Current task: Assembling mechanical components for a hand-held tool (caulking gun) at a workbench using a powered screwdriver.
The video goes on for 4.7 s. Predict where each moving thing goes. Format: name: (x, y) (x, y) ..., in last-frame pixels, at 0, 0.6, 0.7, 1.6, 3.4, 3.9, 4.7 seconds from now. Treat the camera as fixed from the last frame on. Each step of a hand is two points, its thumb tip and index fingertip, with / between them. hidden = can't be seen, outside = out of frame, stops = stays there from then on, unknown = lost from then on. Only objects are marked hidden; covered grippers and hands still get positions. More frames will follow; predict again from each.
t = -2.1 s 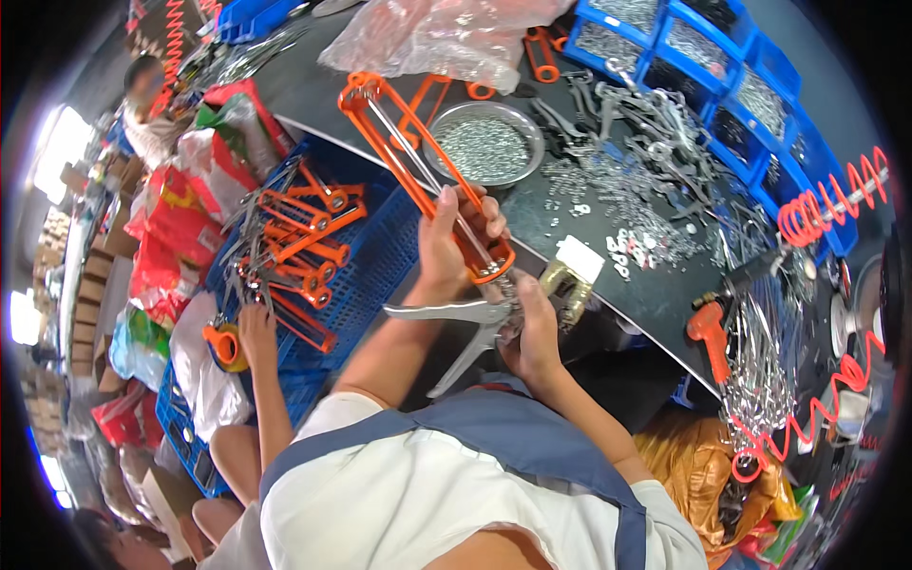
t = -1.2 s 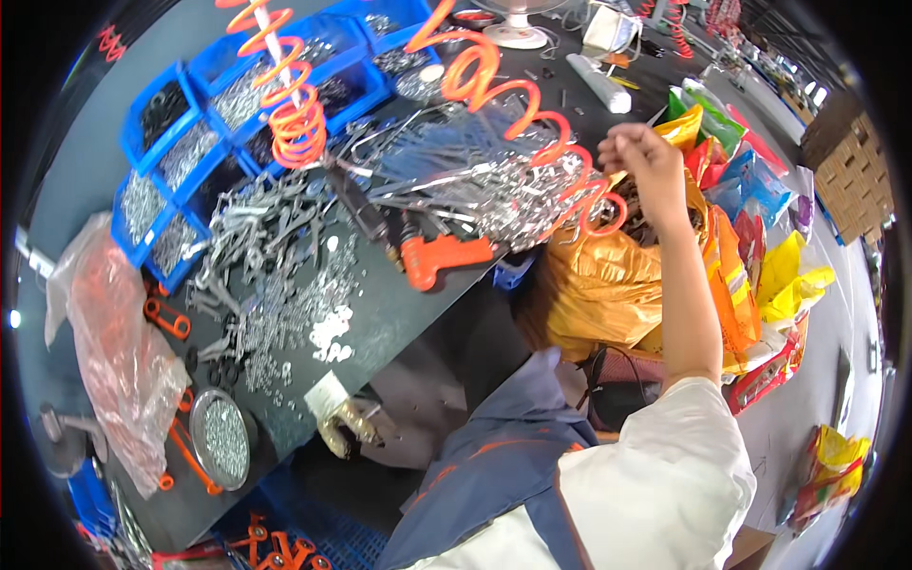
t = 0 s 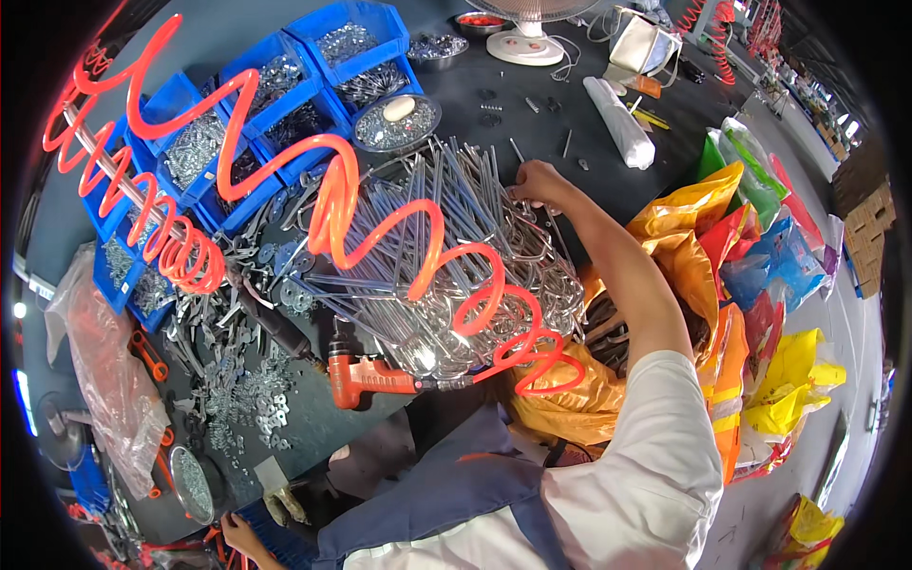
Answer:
stack of round metal discs: (519, 195) (521, 196) (518, 195) (431, 440) (403, 427) (439, 429) (403, 434)
left hand: (232, 517)/(230, 514) (229, 507)/(227, 505) (229, 514)/(228, 512) (372, 399)/(424, 391) (419, 431)/(418, 409) (399, 402)/(438, 400) (385, 411)/(413, 399)
right hand: (511, 195)/(526, 195) (512, 200)/(506, 190) (511, 195)/(509, 186) (444, 447)/(426, 426) (572, 172)/(564, 175) (446, 444)/(425, 424) (419, 445)/(398, 423)

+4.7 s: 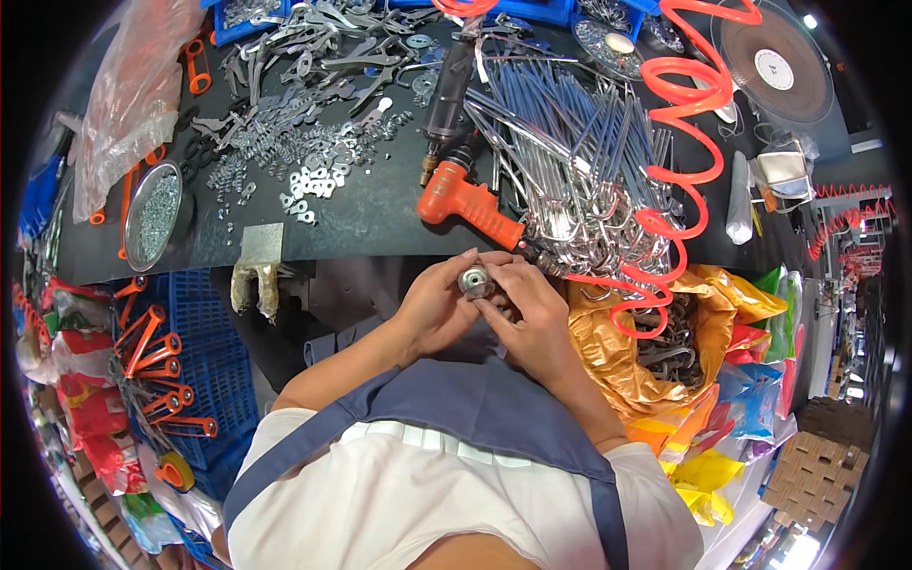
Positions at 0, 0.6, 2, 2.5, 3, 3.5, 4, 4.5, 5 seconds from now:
stack of round metal discs: (476, 282) (483, 281) (422, 291) (416, 289) (409, 302) (347, 304) (264, 326) (337, 298) (330, 307)
left hand: (472, 248)/(508, 256) (473, 249)/(505, 263) (428, 266)/(432, 278) (421, 264)/(426, 274) (406, 271)/(417, 295) (331, 258)/(370, 261) (217, 282)/(263, 246) (316, 263)/(348, 265) (305, 269)/(342, 260)
right hand: (488, 303)/(494, 267) (486, 316)/(491, 297) (650, 183)/(653, 178) (637, 177)/(644, 168) (714, 215)/(717, 205) (347, 327)/(348, 298) (272, 341)/(255, 306) (334, 315)/(330, 280) (325, 315)/(322, 292)

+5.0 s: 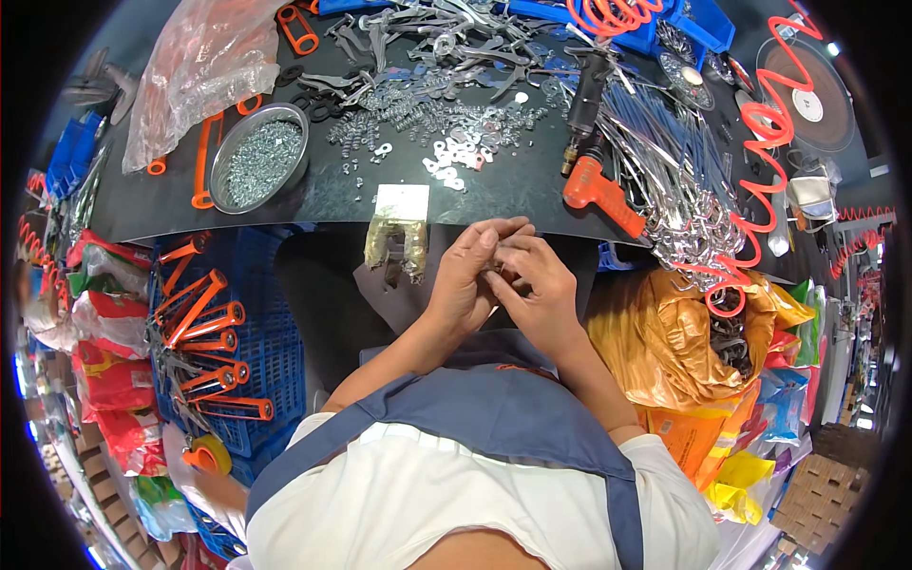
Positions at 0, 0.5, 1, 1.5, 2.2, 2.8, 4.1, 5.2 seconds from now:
stack of round metal discs: (502, 266) (525, 235) (505, 248) (463, 298) stops
left hand: (482, 227)/(513, 224) (504, 213)/(517, 202) (497, 228)/(511, 218) (455, 276)/(481, 279) stops
right hand: (492, 275)/(502, 250) (521, 245)/(536, 218) (495, 260)/(504, 226) (474, 302)/(471, 280) stops

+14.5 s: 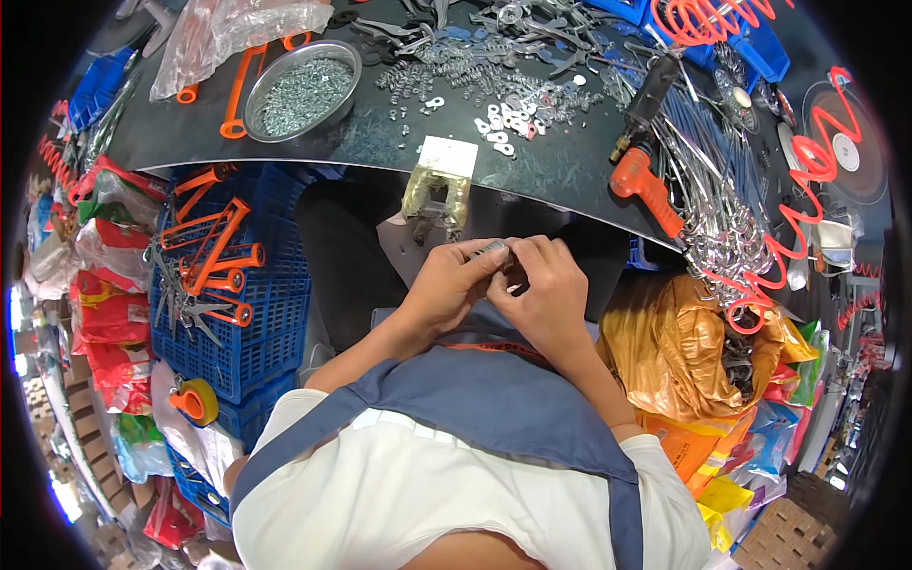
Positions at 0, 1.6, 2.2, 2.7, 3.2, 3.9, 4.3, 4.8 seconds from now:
stack of round metal discs: (504, 262) (427, 179) (797, 320) hidden hidden hidden hidden hidden
clear plastic bag of orange frames: (235, 31) (235, 31) (235, 31) (235, 31) (235, 31) (235, 31) (235, 31) outside
left hand: (500, 248)/(518, 251) (424, 144)/(452, 147) (452, 263)/(460, 258) (328, 354)/(330, 363) (322, 439)/(327, 446) (300, 252)/(301, 254) (237, 77)/(243, 72) outside
right hand: (505, 270)/(514, 247) (462, 189)/(469, 158) (798, 327)/(800, 319) (765, 272)/(766, 268) (611, 214)/(603, 202) (474, 232)/(470, 224) (440, 214)/(435, 206) (486, 268)/(484, 257)

